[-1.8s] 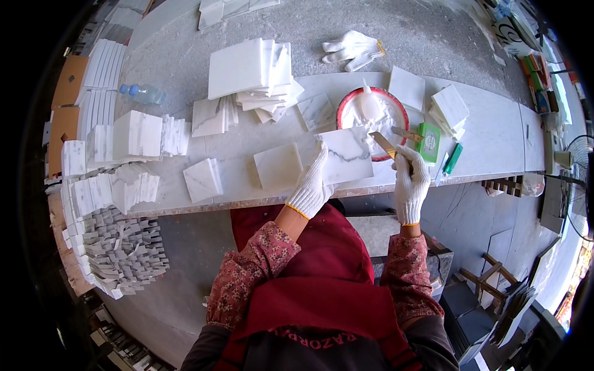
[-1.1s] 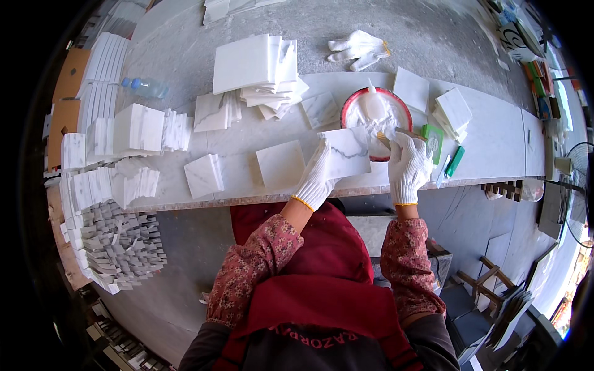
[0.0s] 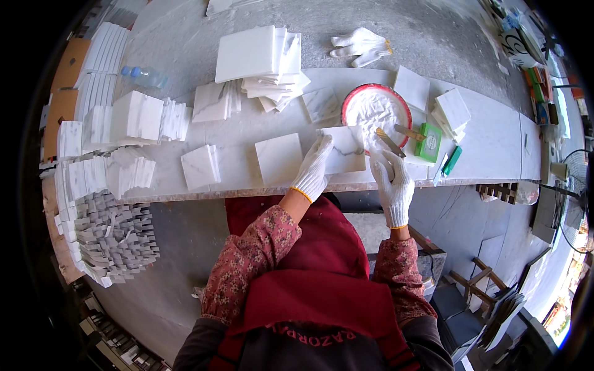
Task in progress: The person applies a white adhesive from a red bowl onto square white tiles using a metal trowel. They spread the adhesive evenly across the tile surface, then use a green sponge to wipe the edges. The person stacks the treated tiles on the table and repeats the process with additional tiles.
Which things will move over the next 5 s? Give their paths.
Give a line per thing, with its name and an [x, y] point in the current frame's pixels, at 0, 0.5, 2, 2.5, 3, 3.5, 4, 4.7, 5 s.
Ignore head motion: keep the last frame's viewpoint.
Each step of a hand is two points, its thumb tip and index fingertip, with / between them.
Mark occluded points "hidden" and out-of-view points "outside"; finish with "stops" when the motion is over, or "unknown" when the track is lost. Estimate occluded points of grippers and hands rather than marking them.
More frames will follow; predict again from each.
white marble tile with dark vein: [342, 150] [341, 150] [364, 134] [326, 141] [335, 148] [341, 152] [344, 155] stops
flat metal scraper blade: [391, 142] [391, 142] [388, 140] [384, 135] [386, 137] [380, 145] [379, 150] [378, 152] [385, 136]
small white squeeze bottle: [375, 156] [372, 154] [385, 100] stops
left hand: [326, 137]/[335, 135] [329, 136]/[338, 134] [359, 131]/[352, 122] [300, 124]/[317, 123] [316, 128]/[331, 131] [325, 131]/[342, 136] [329, 132]/[347, 137] stops
right hand: [380, 165]/[386, 154] [376, 159]/[383, 151] [395, 145]/[399, 139] [396, 138]/[398, 136] [403, 145]/[397, 142] [397, 156]/[394, 150] [399, 161]/[395, 155] [398, 161]/[394, 157] [403, 148]/[398, 143]

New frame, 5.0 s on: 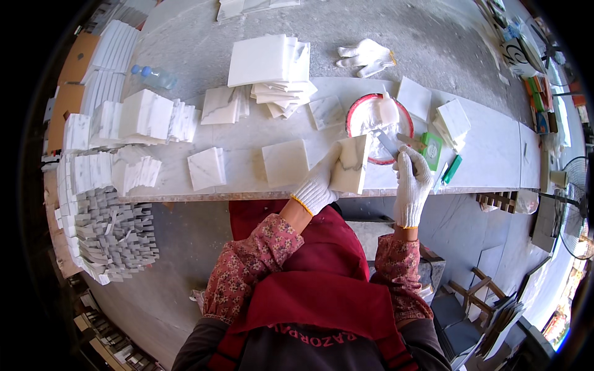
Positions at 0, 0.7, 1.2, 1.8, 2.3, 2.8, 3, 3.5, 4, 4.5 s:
white marble tile with dark vein: [350, 164] [346, 163] [344, 163] [345, 165] [346, 166] [348, 162] [351, 156] [311, 165] stops
flat metal scraper blade: [388, 144] [386, 146] [384, 148] [384, 148] [384, 148] [384, 148] [384, 148] [381, 147] [367, 151] [314, 155]
small white squeeze bottle: [388, 109] [387, 107] [378, 159] [373, 164] [375, 166] [401, 145] [397, 120] [388, 109] stops
left hand: [336, 142]/[351, 147] [330, 142]/[343, 147] [330, 142]/[347, 148] [330, 142]/[351, 146] [333, 143]/[350, 149] [331, 143]/[347, 149] [333, 143]/[341, 144] [301, 153]/[306, 153] [299, 155]/[291, 139] [299, 150]/[296, 135]
right hand: [405, 156]/[400, 151] [388, 111]/[397, 109] [391, 169]/[394, 156] [388, 176]/[392, 163] [392, 176]/[396, 163] [401, 150]/[404, 144] [394, 123]/[399, 121] [394, 151]/[399, 145] [384, 164]/[384, 160] [339, 163]/[335, 152]

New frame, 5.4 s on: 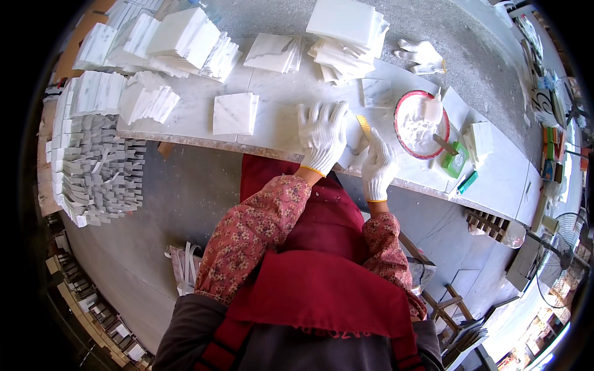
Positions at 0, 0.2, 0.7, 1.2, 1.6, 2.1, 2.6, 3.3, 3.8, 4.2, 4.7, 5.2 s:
white marble tile with dark vein: [349, 141] [350, 141] [349, 139] [349, 137] [350, 136] [335, 141] [333, 133] [330, 133] [333, 130] [332, 127] [332, 128] [365, 176]
flat metal scraper blade: [365, 128] [366, 132] [354, 160] [353, 154] [391, 175] [381, 146] [317, 129] [360, 149] [337, 127] [326, 138] [425, 145] [426, 150]
left hand: [342, 118]/[345, 103] [342, 117]/[344, 104] [342, 117]/[345, 104] [343, 117]/[344, 104] [348, 151]/[351, 129] [319, 133]/[328, 127] [307, 125]/[325, 118] [316, 131]/[329, 126] [319, 129]/[323, 120] [316, 126]/[314, 109] [322, 133]/[322, 118] [357, 184]/[368, 180]
right hand: [376, 145]/[374, 131] [373, 149]/[373, 136] [366, 172]/[366, 161] [363, 162]/[361, 150] [392, 187]/[395, 177] [386, 165]/[387, 151] [346, 135]/[341, 125] [379, 159]/[375, 149] [358, 136]/[356, 125] [353, 141]/[348, 136] [432, 154]/[433, 150] [379, 161]/[369, 149]

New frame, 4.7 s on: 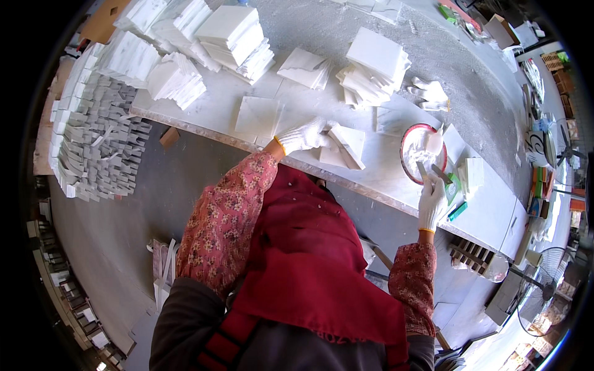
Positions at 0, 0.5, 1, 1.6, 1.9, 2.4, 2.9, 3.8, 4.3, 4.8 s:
white marble tile with dark vein: [344, 147] [373, 191] [377, 176] [366, 154] [358, 153] [345, 150] [352, 162] [343, 156] [341, 155] [331, 138]
green sponge block: [453, 188] [453, 188] [453, 188] [447, 186] [456, 191] [377, 182] [393, 167] [387, 163] [380, 164] [367, 171]
left hand: [335, 149]/[336, 136] [366, 195]/[377, 192] [358, 178]/[368, 169] [353, 164]/[353, 150] [350, 161]/[345, 142] [360, 165]/[357, 147] [347, 168]/[347, 154] [326, 158]/[332, 152] [339, 167]/[339, 152] [308, 142]/[317, 134]
right hand: [429, 181]/[430, 178] [385, 179]/[376, 169] [413, 181]/[406, 166] [434, 191]/[453, 185] [442, 195]/[464, 192] [367, 193]/[391, 172] [372, 171]/[396, 156] [366, 164]/[398, 149] [362, 167]/[389, 150] [351, 180]/[380, 150]

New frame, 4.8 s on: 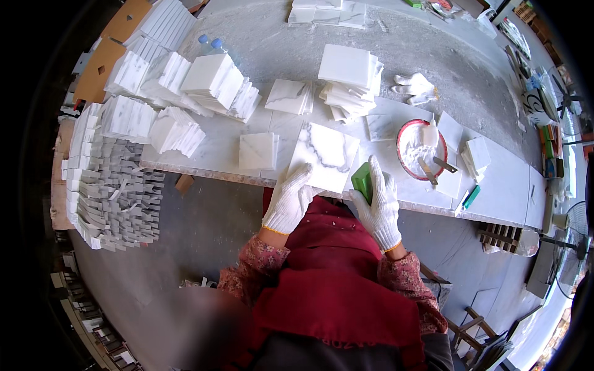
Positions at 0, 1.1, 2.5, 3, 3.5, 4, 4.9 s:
white marble tile with dark vein: [324, 158] [329, 158] [291, 96] stops
green sponge block: [364, 182] [349, 190] [464, 187] stops
plain white square tile: [332, 157] [332, 157] [332, 157] [332, 157] [319, 167] [330, 200] [328, 218]
left hand: [304, 166]/[312, 157] [325, 169]/[325, 158] [363, 184]/[369, 158] [323, 164]/[312, 152] [305, 167]/[307, 162] [306, 187]/[313, 182] [302, 180]/[317, 200]
right hand: [353, 193]/[373, 158] [339, 198]/[362, 168] [409, 191]/[423, 176] [354, 197]/[363, 175] [335, 208]/[340, 188] [345, 204]/[339, 204] [312, 239]/[333, 239]

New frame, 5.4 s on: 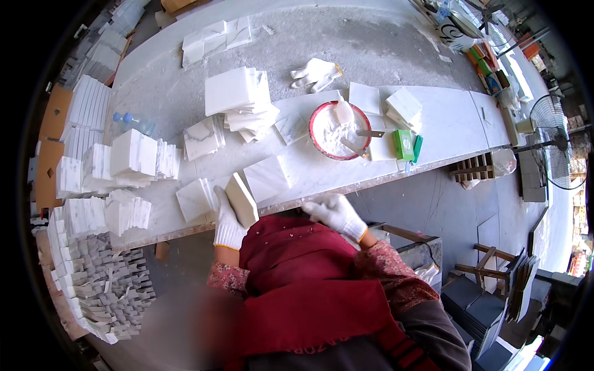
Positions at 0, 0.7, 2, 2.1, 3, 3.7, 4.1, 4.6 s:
plain white square tile: [241, 199] [343, 195] [409, 111] stops
white tile with faint grey streaks: [266, 178] [266, 178] [266, 178] [266, 178] [210, 184] [194, 201] stops
left hand: [214, 184]/[238, 186] [340, 198]/[339, 198] [279, 189]/[273, 155] [264, 170]/[258, 146] [223, 203]/[205, 162] [294, 190]/[282, 164] [299, 194]/[290, 172] [291, 209]/[279, 188]
right hand: [305, 207]/[311, 216] [367, 192]/[357, 184] [396, 180]/[397, 175] [385, 187]/[386, 181] [342, 212]/[339, 204] [321, 209]/[318, 202] [341, 161]/[337, 154] [339, 115]/[351, 117]

